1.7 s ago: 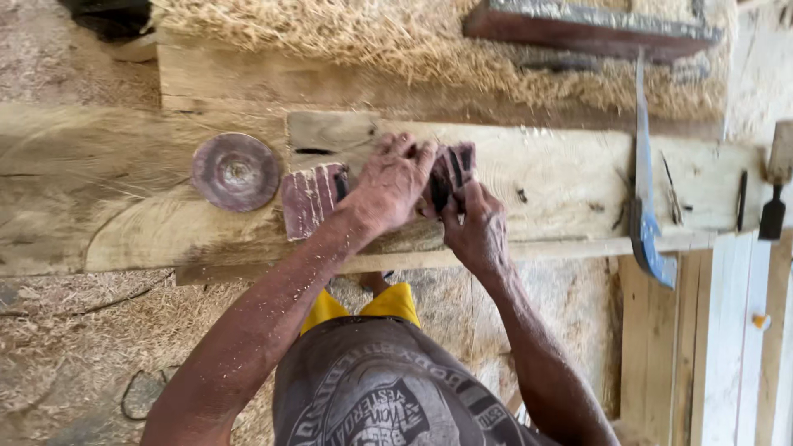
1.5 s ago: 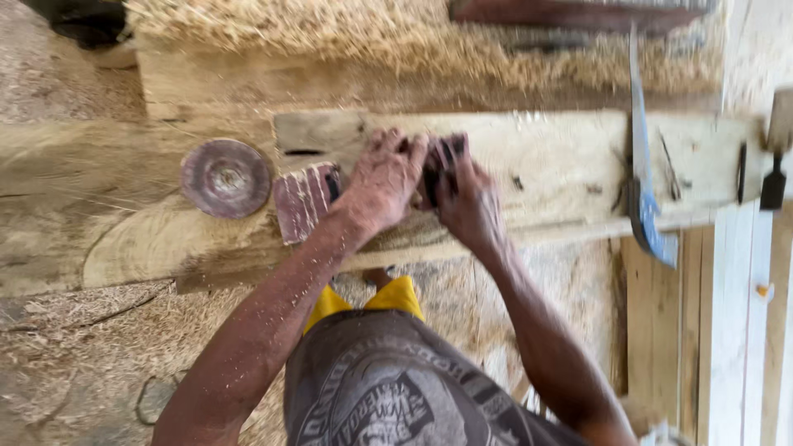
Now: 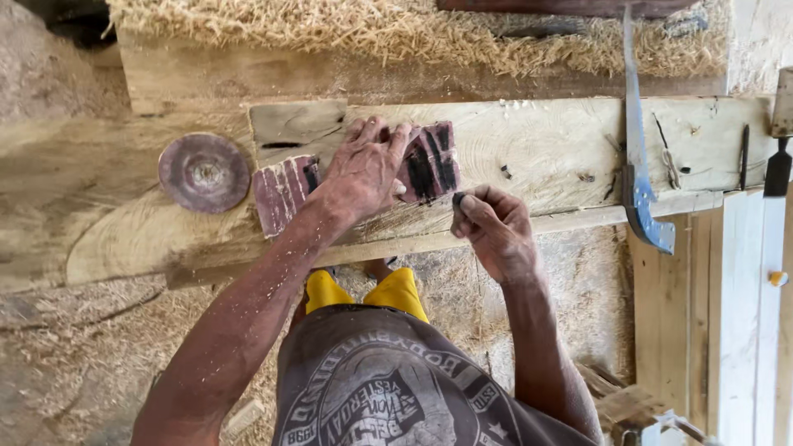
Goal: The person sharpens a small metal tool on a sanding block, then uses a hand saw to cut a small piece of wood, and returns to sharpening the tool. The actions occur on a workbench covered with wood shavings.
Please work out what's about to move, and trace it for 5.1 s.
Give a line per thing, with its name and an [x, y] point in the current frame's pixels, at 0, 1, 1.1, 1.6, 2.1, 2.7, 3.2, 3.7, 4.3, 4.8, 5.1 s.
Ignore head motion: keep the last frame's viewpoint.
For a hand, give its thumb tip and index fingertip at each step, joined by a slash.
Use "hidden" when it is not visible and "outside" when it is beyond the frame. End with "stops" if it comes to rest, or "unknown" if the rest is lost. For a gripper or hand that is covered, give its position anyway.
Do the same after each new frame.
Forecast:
maroon sandpaper piece with black streaks: [424, 161] [418, 160] [420, 174] [412, 162] [418, 164] [416, 164] [423, 166] [414, 167] [424, 165] [424, 165] [419, 176]
small black piece: [458, 199] hidden hidden hidden hidden hidden hidden [429, 209] [451, 219] [448, 221] [452, 186]
left hand: [393, 191]/[403, 123] [379, 183]/[408, 127] [383, 179]/[408, 126] [385, 180]/[405, 123] [384, 179]/[404, 126] [389, 173]/[408, 118] [374, 174]/[402, 121] [379, 183]/[403, 120] [439, 224]/[452, 209] [431, 209]/[439, 197] [426, 193]/[410, 149]
right hand: [467, 200]/[463, 204] [405, 185]/[416, 187] [406, 187]/[415, 186] [401, 189]/[411, 184] [404, 192]/[415, 181] [404, 191]/[414, 178] [401, 185]/[411, 182] [435, 209]/[433, 213] [463, 222]/[463, 234] [458, 216]/[451, 213] [457, 186]/[457, 185]

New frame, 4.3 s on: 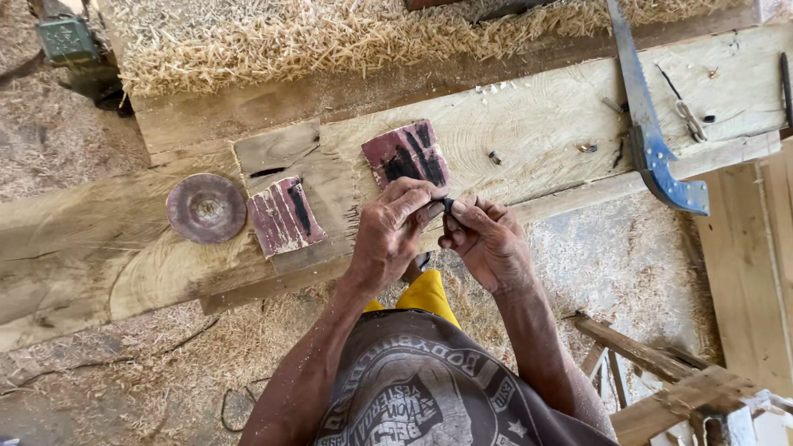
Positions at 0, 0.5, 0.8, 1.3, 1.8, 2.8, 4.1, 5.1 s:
maroon sandpaper piece with black streaks: [405, 157] [405, 157] [402, 168] [400, 181] [395, 164] [441, 173] [427, 175] [429, 150]
small black piece: [446, 204] [448, 206] [448, 170] [445, 131] [496, 165] [446, 191] hidden hidden
left hand: [434, 210]/[443, 194] [429, 198]/[435, 184] [423, 182]/[396, 142] [407, 161]/[378, 107] [391, 165]/[398, 152] [408, 197]/[410, 173] [408, 188]/[426, 173] [403, 187]/[421, 168]
right hand: [461, 205]/[463, 216] [457, 199]/[450, 198] [453, 169]/[453, 169] [452, 129]/[454, 130] [506, 152]/[500, 141] [447, 195]/[450, 188] [440, 190]/[447, 196] [438, 193]/[447, 195]

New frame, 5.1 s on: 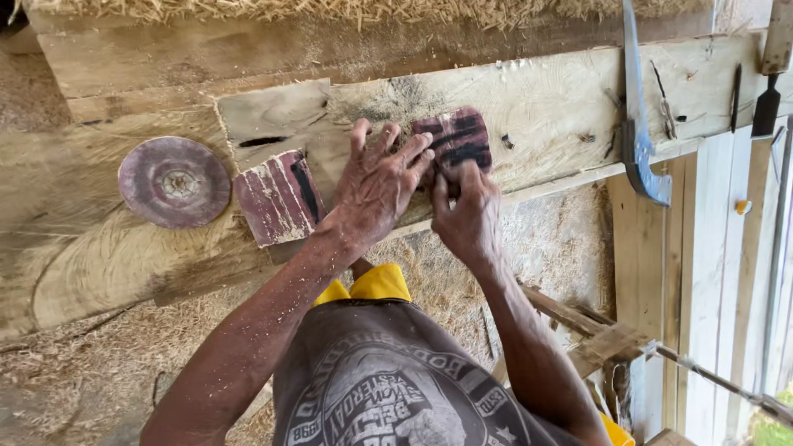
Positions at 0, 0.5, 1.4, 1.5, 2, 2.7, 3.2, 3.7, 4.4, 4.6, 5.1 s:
maroon sandpaper piece with black streaks: [451, 145] [449, 159] [453, 159] [452, 159] [459, 162] [456, 161] [456, 156] [452, 154] [450, 162] stops
small black piece: hidden hidden hidden hidden hidden [484, 211] [456, 199] hidden hidden hidden hidden
left hand: [405, 176]/[425, 158] [409, 180]/[423, 164] [419, 184]/[427, 167] [421, 184]/[428, 169] [426, 185]/[432, 171] [404, 183]/[427, 169] [412, 183]/[430, 162] [411, 182]/[426, 167] [409, 180]/[423, 168] [410, 180]/[424, 168] [409, 187]/[424, 169]
right hand: [440, 186]/[450, 190] [438, 191]/[448, 195] [441, 190]/[449, 195] [442, 192]/[450, 196] [440, 192]/[448, 196] [501, 218]/[485, 217] [451, 195]/[458, 199] [442, 194]/[454, 198] [443, 186]/[453, 188] [448, 188]/[457, 188] [449, 190]/[461, 192]

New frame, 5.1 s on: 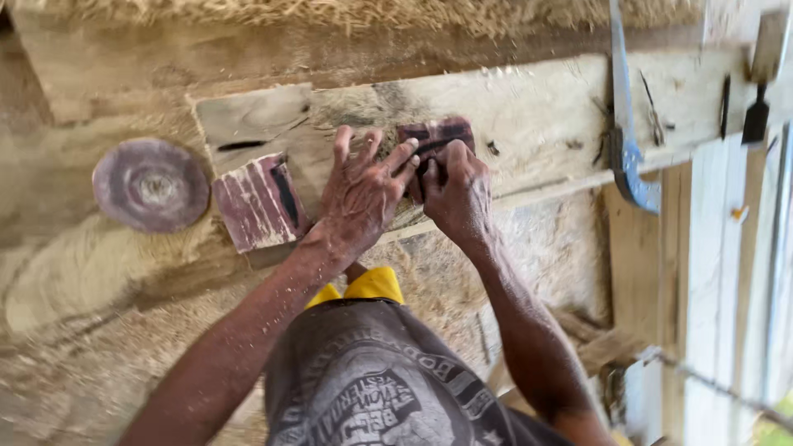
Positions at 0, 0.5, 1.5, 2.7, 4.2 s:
maroon sandpaper piece with black streaks: [436, 154] [441, 156] [442, 152] [457, 152] [446, 157]
small black piece: hidden hidden hidden [455, 200] [477, 196]
left hand: [398, 181]/[414, 163] [403, 179]/[415, 165] [400, 175]/[414, 159] [451, 201]/[452, 194] [408, 173]/[407, 119]
right hand: [441, 182]/[453, 185] [431, 179]/[439, 177] [429, 202]/[440, 205] [460, 209]/[456, 199] [480, 201]/[480, 189]

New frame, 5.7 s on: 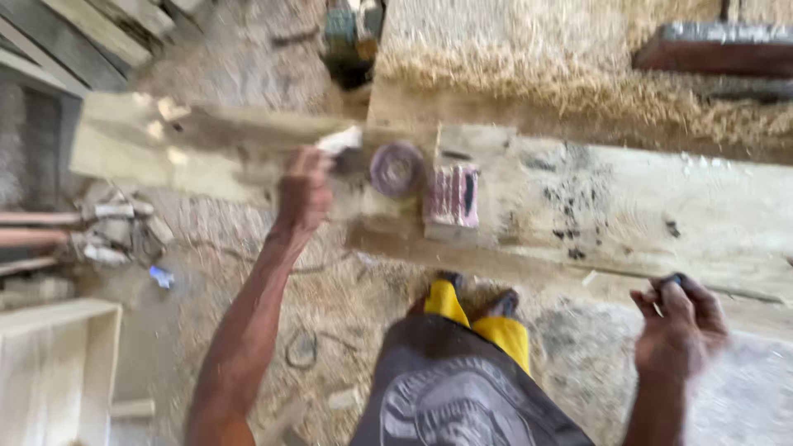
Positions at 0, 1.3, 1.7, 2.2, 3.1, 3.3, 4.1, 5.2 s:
maroon sandpaper piece with pale stripes: [454, 196] [454, 196] [510, 193] [548, 166] [589, 219] [595, 214] [585, 203] [589, 206]
small black piece: [674, 281] [611, 249] [618, 273] [609, 274] [597, 250] [582, 242] hidden hidden
left hand: [310, 147]/[322, 135] [461, 189]/[467, 158] [495, 217]/[505, 161] [529, 173]/[539, 162] [547, 217]/[583, 202] [551, 215]/[574, 214] [556, 203]/[570, 215] [557, 209]/[562, 219]
right hand: [673, 269]/[681, 267] [616, 262]/[616, 253] [623, 277]/[621, 267] [615, 280]/[613, 272] [600, 256]/[600, 250] [581, 244]/[583, 240] [578, 238]/[583, 237] [583, 243]/[588, 245]

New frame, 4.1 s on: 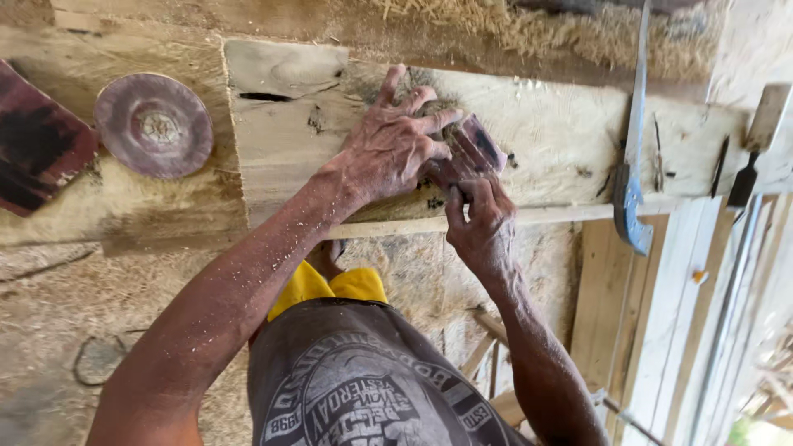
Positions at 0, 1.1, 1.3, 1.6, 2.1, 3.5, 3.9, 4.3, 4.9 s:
maroon sandpaper piece with pale stripes: [466, 154] [472, 156] [469, 157] [468, 158] [471, 163] [471, 165] [469, 166] [468, 165] [465, 174]
right hand: [455, 189]/[460, 188] [457, 191]/[465, 194] [457, 192]/[465, 193] [458, 192]/[467, 192] [458, 187]/[467, 185] [477, 196]/[483, 202] [459, 183]/[468, 184] [457, 188]/[469, 188] [462, 182]/[471, 180]

